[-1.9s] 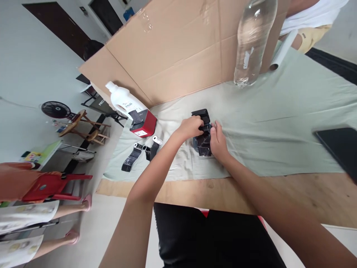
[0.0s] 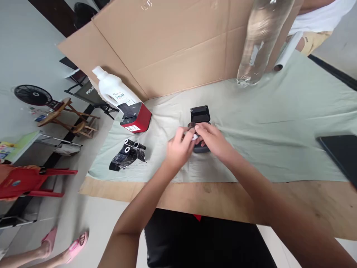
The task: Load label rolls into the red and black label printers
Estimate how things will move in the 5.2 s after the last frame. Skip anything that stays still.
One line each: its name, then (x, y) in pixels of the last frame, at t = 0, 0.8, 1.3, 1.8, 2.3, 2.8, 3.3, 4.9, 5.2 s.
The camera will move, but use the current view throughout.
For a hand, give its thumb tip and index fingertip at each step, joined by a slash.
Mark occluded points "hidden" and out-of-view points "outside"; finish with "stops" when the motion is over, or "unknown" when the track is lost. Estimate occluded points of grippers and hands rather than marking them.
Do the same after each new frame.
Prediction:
black label printer: (200, 129) (200, 129) (200, 129) (200, 129) (200, 132) (202, 139) (198, 138) (274, 117) (274, 117)
white label roll with short black strip: (195, 136) (197, 137) (200, 139) (202, 139) (201, 141) (203, 145) hidden (289, 124) (289, 124)
label roll with matte black strip: (127, 110) (127, 110) (127, 110) (127, 110) (127, 110) (127, 110) (127, 110) (131, 109) (137, 102)
left hand: (192, 136)/(191, 129) (195, 139)/(194, 136) (196, 140)/(197, 138) (197, 139)/(197, 139) (197, 144)/(201, 144) (196, 145)/(200, 145) (200, 155)/(197, 160) (123, 117)/(127, 122) unknown
right hand: (195, 125)/(192, 130) (202, 124)/(195, 124) (203, 128)/(197, 127) (202, 131)/(202, 130) (200, 116)/(199, 109) (200, 129)/(198, 121) (189, 138)/(197, 119) (131, 130)/(143, 111) (139, 126)/(144, 106)

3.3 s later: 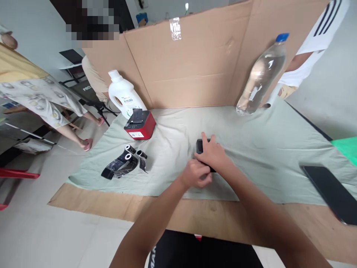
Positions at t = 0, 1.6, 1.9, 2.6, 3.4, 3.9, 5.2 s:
black label printer: (204, 153) (270, 145) stops
red label printer: (141, 125) (141, 123) (155, 121) (202, 147) (202, 148) (203, 149) (200, 145)
label roll with matte black strip: (137, 116) (141, 115) (156, 111) (205, 137) (205, 137) hidden (200, 141)
left hand: (209, 171)/(204, 175) (130, 121)/(131, 126) unknown
right hand: (196, 152)/(205, 135) (136, 136)/(150, 118) (152, 134)/(159, 115) (201, 166)/(209, 142) (211, 159)/(218, 138) (217, 145)/(217, 127) (198, 143)/(198, 144)

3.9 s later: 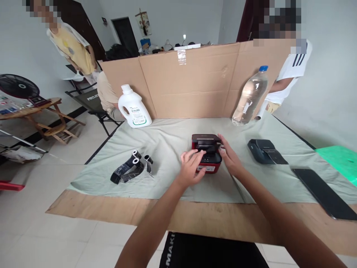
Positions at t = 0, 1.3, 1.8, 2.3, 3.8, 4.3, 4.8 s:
red label printer: (206, 153) (201, 149) (199, 150) hidden (206, 146) (206, 148) (207, 149)
label roll with long glossy black strip: (136, 155) (136, 155) (136, 155) (136, 155) (206, 152) (206, 159) (207, 162)
label roll with matte black strip: hidden (203, 146) (158, 135) hidden (156, 140) stops
left hand: (205, 167)/(204, 149) (198, 163)/(195, 146) (195, 157)/(191, 146) unknown
right hand: (219, 149)/(218, 134) (201, 148)/(201, 150) (157, 132)/(154, 130) (132, 148)/(137, 145) (205, 145)/(204, 147) (214, 137)/(211, 139) (215, 146)/(213, 142)

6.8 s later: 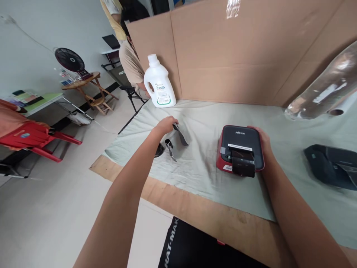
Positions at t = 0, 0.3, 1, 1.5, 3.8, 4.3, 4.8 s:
black label printer: (332, 166) (332, 166) (332, 166) (332, 166) (332, 166) (346, 168) (227, 154)
red label printer: (240, 150) (240, 149) (240, 149) (238, 150) (163, 117) stops
white label roll with short black strip: outside outside outside outside outside outside (228, 166)
label roll with matte black strip: (176, 127) (161, 126) (126, 145) (128, 152) stops
left hand: (171, 127)/(178, 124) (154, 124)/(157, 128) (126, 140)/(119, 150) (131, 151)/(129, 149) (192, 123)/(191, 115) (350, 192)/(320, 149) (223, 158)/(220, 141)
right hand: (252, 129)/(247, 130) (252, 130)/(244, 130) (251, 132)/(247, 129) (250, 129)/(248, 130) outside outside (252, 161)/(236, 148)

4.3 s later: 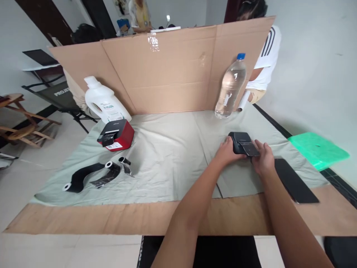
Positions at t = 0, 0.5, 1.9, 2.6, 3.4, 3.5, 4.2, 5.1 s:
black label printer: (240, 144) (173, 155) (177, 159) (177, 159) (177, 159) (178, 159) (177, 154) (178, 145)
white label roll with short black strip: (249, 149) (173, 166) (177, 167) (177, 167) (177, 167) (177, 167) (180, 153) (128, 145)
left hand: (246, 157)/(231, 135) (173, 160)/(169, 146) (172, 164)/(169, 153) (162, 166)/(167, 156) (165, 157)/(166, 151) (165, 157)/(167, 152) (163, 156)/(169, 154) (167, 158)/(169, 155)
right hand: (262, 143)/(252, 140) (187, 155)/(180, 149) (185, 159)/(183, 150) (184, 159)/(181, 149) (187, 158)/(182, 152) (188, 155)/(182, 151) (178, 155)/(178, 150) (124, 149)/(125, 147)

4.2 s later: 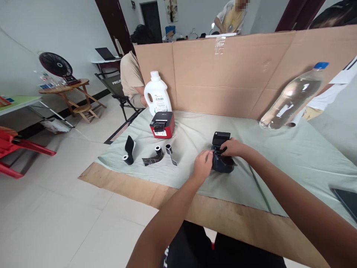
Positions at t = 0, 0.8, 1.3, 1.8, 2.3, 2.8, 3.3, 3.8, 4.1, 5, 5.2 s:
black label printer: (222, 154) (222, 146) (223, 154) (222, 153) (222, 153) (222, 153) (222, 153) (222, 153) (222, 152) (223, 157) (222, 158)
white label roll with short black strip: (221, 155) (176, 135) (173, 141) stops
label roll with matte black strip: (128, 158) (128, 158) (127, 159) (179, 135) (218, 154) (220, 161) (220, 161) (222, 163) (225, 162) (226, 170) (226, 171)
right hand: (220, 156)/(220, 151) (174, 137)/(174, 136) (130, 157)/(124, 157) (181, 129)/(183, 136) (221, 138)/(229, 151) (225, 153)/(221, 155) (227, 148)/(224, 148) (226, 150)/(222, 150) (229, 140)/(228, 138) (228, 150)/(222, 149) (224, 154)/(220, 147)

